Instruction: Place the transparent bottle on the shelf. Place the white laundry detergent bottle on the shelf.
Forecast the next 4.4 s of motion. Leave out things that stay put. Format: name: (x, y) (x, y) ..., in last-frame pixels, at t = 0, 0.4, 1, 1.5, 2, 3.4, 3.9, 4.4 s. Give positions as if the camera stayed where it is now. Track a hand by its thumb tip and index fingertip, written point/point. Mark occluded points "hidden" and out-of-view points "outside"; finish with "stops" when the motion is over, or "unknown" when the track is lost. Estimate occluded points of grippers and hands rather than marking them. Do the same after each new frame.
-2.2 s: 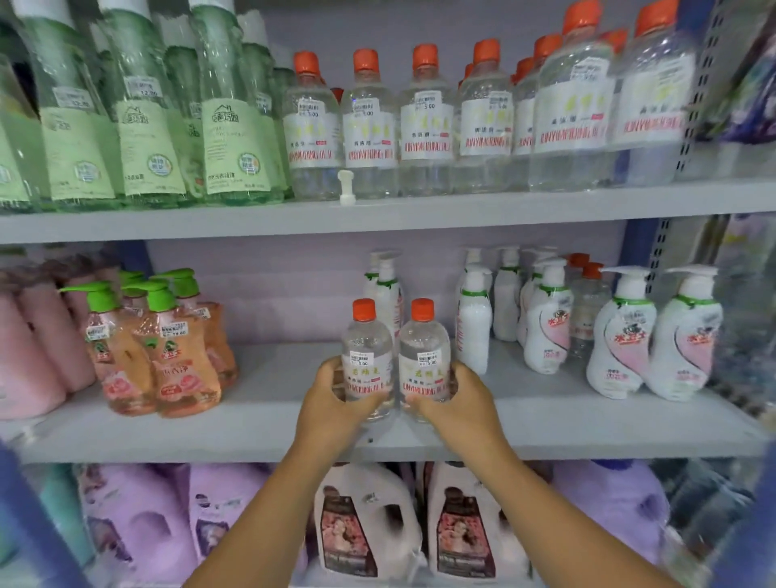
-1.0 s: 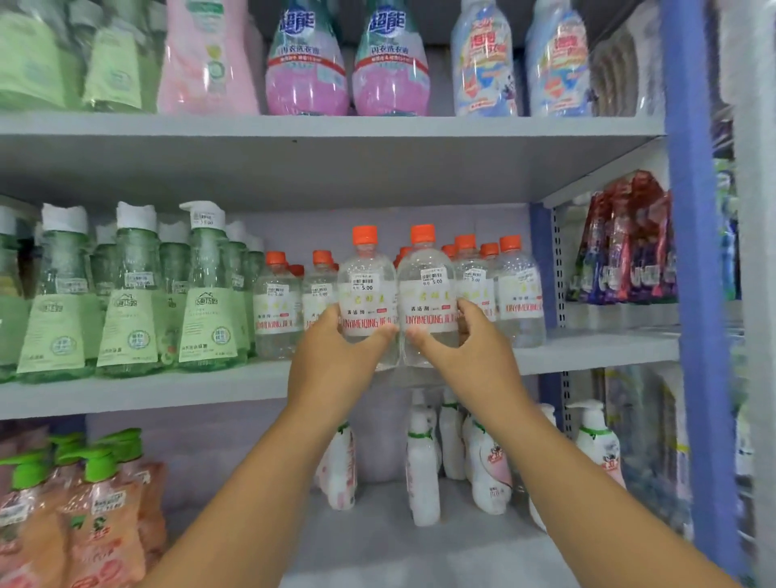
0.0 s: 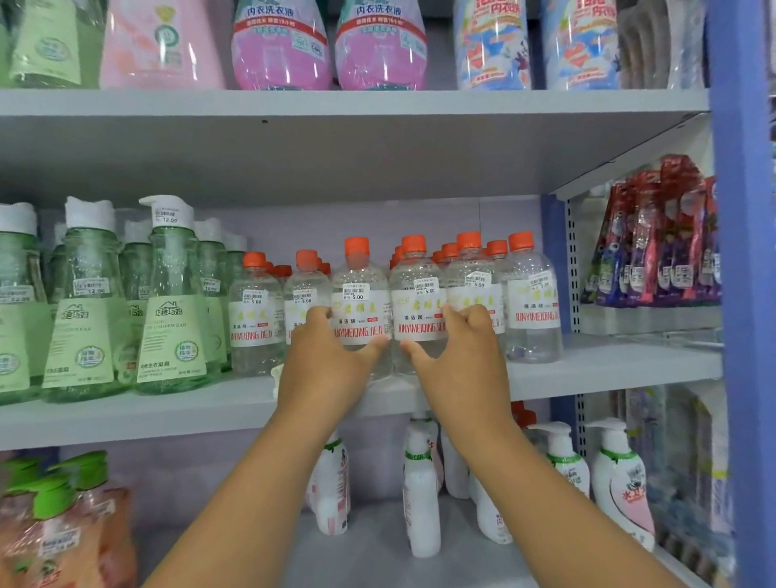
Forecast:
clear bottle with orange cap: (531, 450) (531, 450) (531, 450) (531, 450) (531, 450) (533, 457) (514, 520) (473, 516)
clear bottle with orange cap: (519, 421) (519, 421) (519, 421) (519, 421) (519, 421) (519, 421) (519, 421) (524, 437)
white pump detergent bottle: (621, 487) (621, 487) (621, 487) (621, 487) (621, 487) (417, 495) stops
white pump detergent bottle: (563, 463) (563, 463) (563, 463) (514, 495) (445, 498) (368, 497) stops
white pump detergent bottle: (421, 497) (421, 497) (421, 497) (406, 462) (409, 441) stops
left hand: (386, 331)/(335, 307) (380, 342)/(333, 311) (453, 504)/(396, 470) (428, 477)/(389, 451) (455, 518)/(438, 479) (441, 511)/(408, 475) (557, 580)/(505, 504) (507, 558)/(466, 495)
right hand: (406, 335)/(438, 309) (457, 375)/(467, 331) (551, 528)/(580, 486) (499, 542)/(522, 503) (477, 533)/(485, 485) (525, 476)/(534, 460) (522, 517)/(519, 517) (512, 463)/(523, 452)

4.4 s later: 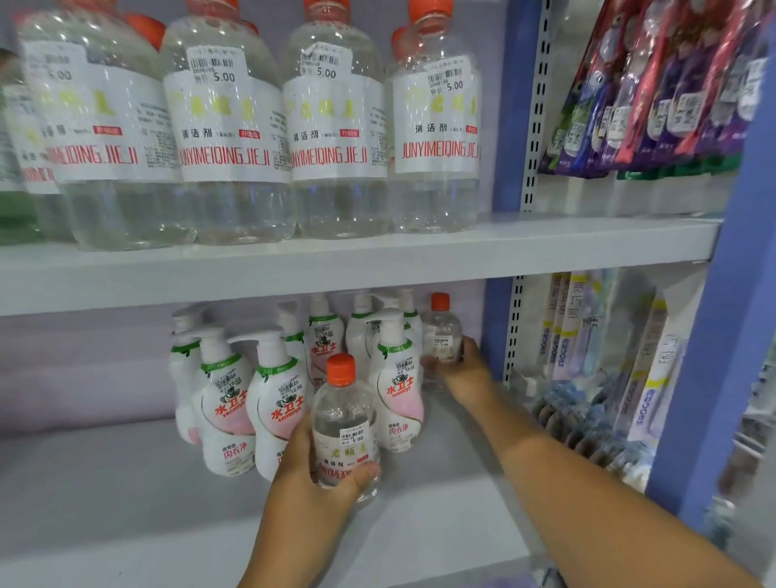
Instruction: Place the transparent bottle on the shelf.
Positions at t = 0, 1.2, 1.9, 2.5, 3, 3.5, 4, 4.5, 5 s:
clear bottle with orange cap: (344, 430) (257, 523) hidden outside outside outside outside outside outside
clear bottle with orange cap: (440, 337) (384, 509) hidden outside outside outside outside stops
left hand: (378, 475)/(339, 406) (306, 582)/(240, 505) unknown
right hand: (423, 365)/(437, 353) (342, 570)/(397, 483) unknown

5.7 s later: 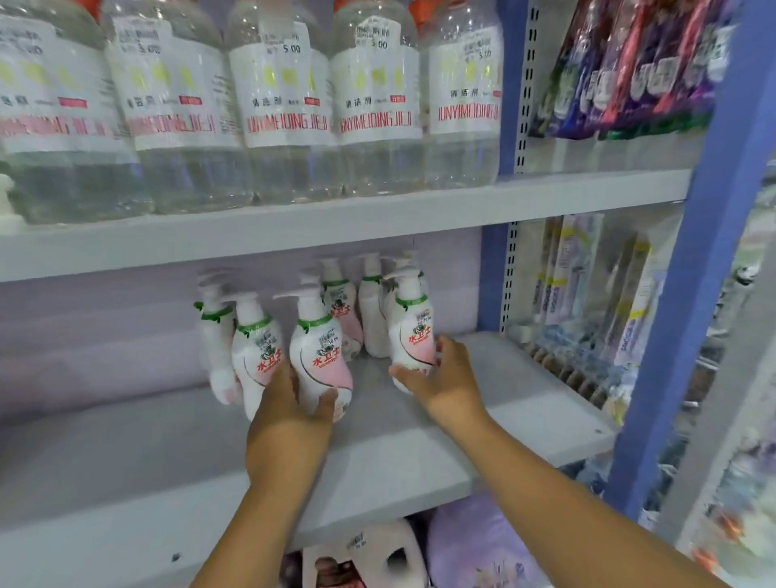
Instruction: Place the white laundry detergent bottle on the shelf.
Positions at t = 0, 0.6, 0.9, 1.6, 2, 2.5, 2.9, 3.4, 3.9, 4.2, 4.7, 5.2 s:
white pump detergent bottle: (320, 358) (455, 343) (497, 349) (508, 345) (490, 330) stops
white pump detergent bottle: (257, 360) (257, 360) (257, 360) (257, 360) (257, 360) (265, 359) (295, 388) (441, 390) (501, 378) (512, 369) (520, 361) (520, 361)
white pump detergent bottle: (412, 336) (523, 316) (549, 330) (554, 329) (550, 309) stops
white pump detergent bottle: (394, 297) (394, 297) (394, 297) (394, 297) (394, 297) (405, 316) (411, 375) (523, 373) (561, 356) (566, 352) (579, 357) (579, 357)
left hand: (334, 387)/(308, 359) (456, 370)/(438, 348) (497, 377)/(481, 352) (509, 373)/(487, 345) (316, 378)/(293, 362) (279, 379)/(258, 364) (303, 416)/(280, 388) (452, 439)/(433, 399) (517, 424)/(496, 385) (528, 418)/(499, 386) (466, 389)/(442, 371) (257, 369)/(208, 358)
right hand: (384, 373)/(416, 354) (490, 349)/(514, 330) (528, 363)/(553, 342) (538, 361)/(581, 327) (428, 400)/(445, 358) (385, 340)/(410, 326) (399, 408)/(403, 378) (500, 409)/(538, 359) (551, 389)/(586, 350) (558, 383)/(595, 351) (557, 438)/(593, 381) (307, 361)/(320, 338)

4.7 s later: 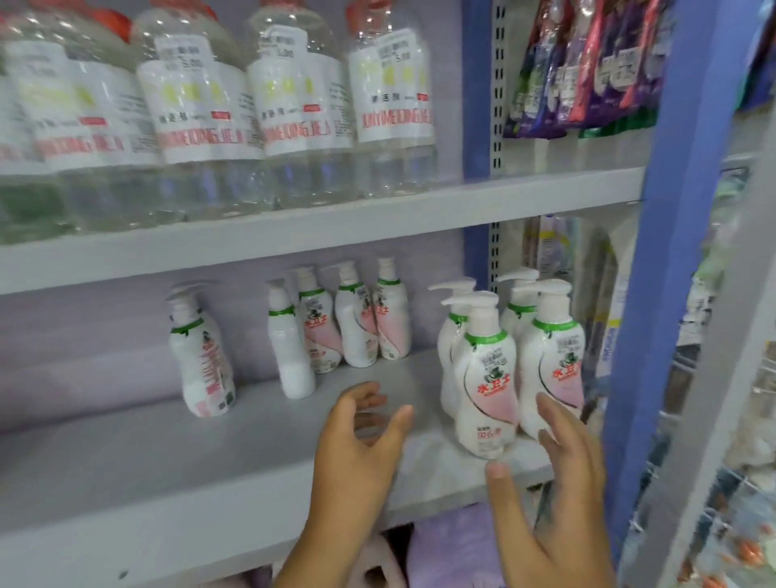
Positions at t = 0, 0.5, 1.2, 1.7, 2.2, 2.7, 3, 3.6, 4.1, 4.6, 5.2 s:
white pump detergent bottle: (290, 346) (267, 350) (313, 391) (366, 411) (390, 408) (393, 405) (396, 401) stops
white pump detergent bottle: (201, 361) (185, 364) (245, 391) (307, 393) (316, 395) (334, 389) (353, 374) (372, 359) stops
white pump detergent bottle: (318, 325) (318, 325) (318, 325) (318, 325) (318, 325) (318, 325) (318, 325) (318, 325) (318, 325) (305, 319) (230, 378)
white pump detergent bottle: (355, 319) (355, 319) (355, 319) (355, 319) (355, 319) (355, 319) (355, 319) (355, 319) (355, 319) (355, 319) (332, 310)
left hand: (410, 406)/(385, 387) (207, 387)/(162, 376) (251, 429)/(245, 396) (303, 435)/(299, 402) (333, 426)/(310, 384) (344, 435)/(340, 404) (367, 430)/(357, 394) (375, 425)/(377, 386) (345, 412)/(344, 388) (324, 345)/(289, 336) (228, 400)/(217, 376)
right hand: (488, 463)/(530, 398) (259, 378)/(275, 353) (283, 439)/(336, 384) (343, 461)/(393, 407) (365, 456)/(417, 407) (370, 452)/(422, 403) (369, 448)/(422, 403) (372, 445)/(422, 404) (363, 471)/(421, 425) (287, 438)/(322, 397) (325, 326)/(366, 325)

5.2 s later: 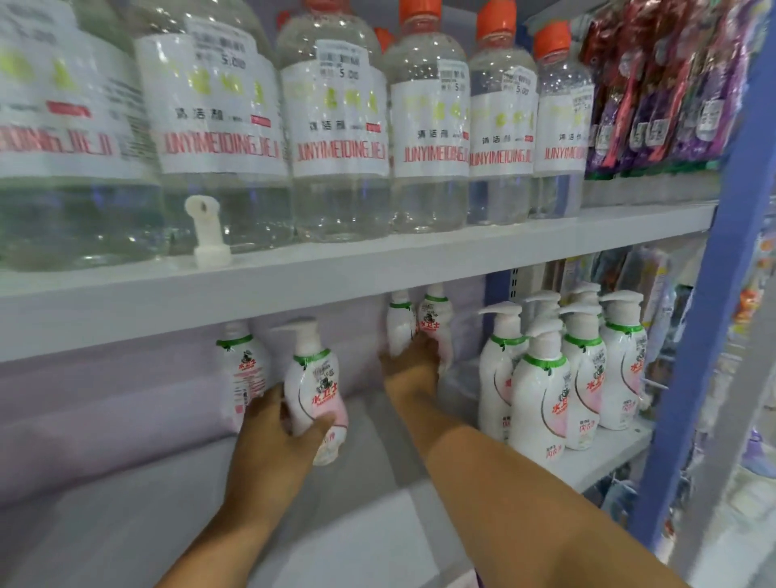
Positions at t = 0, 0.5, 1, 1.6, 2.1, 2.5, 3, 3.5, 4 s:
white pump detergent bottle: (314, 400) (248, 415) (217, 431) (207, 422) stops
white pump detergent bottle: (400, 325) (328, 380) (298, 397) (298, 397) (306, 388) (359, 413) (406, 402) (431, 384) (440, 376)
white pump detergent bottle: (435, 321) (435, 321) (433, 319) (389, 375) (429, 435) (469, 442) (475, 428) (487, 416) (483, 417)
left hand: (330, 422)/(314, 398) (262, 434)/(234, 414) (230, 461)/(209, 431) (256, 437)/(254, 420) (336, 418)/(308, 411) (362, 444)/(349, 418) (424, 434)/(399, 400) (445, 427)/(438, 393) (445, 435)/(452, 394)
right hand: (389, 342)/(420, 339) (316, 412)/(337, 396) (401, 340)/(451, 331) (371, 402)/(383, 393) (416, 472)/(423, 438) (460, 491)/(489, 409) (452, 476)/(500, 419) (466, 460)/(510, 417) (463, 457)/(511, 417)

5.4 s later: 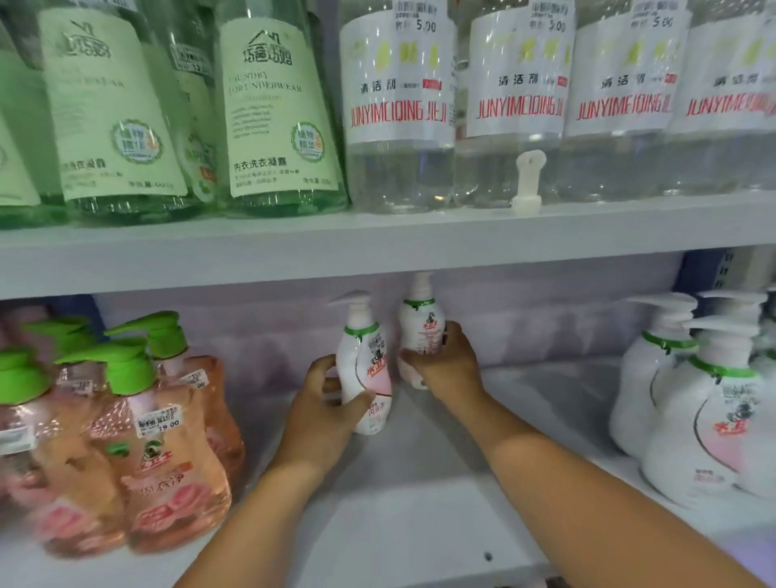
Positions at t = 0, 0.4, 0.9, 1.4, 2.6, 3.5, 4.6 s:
white pump detergent bottle: (421, 337) (525, 417) (550, 422) (557, 428) (633, 429) (630, 436) (650, 437)
white pump detergent bottle: (364, 370) (416, 396) (476, 398) (472, 401) (568, 371) (674, 369) (674, 369)
left hand: (375, 395)/(353, 363) (421, 423)/(405, 385) (482, 429)/(467, 393) (470, 429)/(459, 395) (577, 439)/(569, 393) (654, 470)/(594, 431) (712, 496)/(607, 454)
right hand: (403, 356)/(428, 341) (506, 452)/(529, 410) (552, 472)/(557, 392) (541, 477)/(582, 414) (589, 467)/(662, 433) outside outside

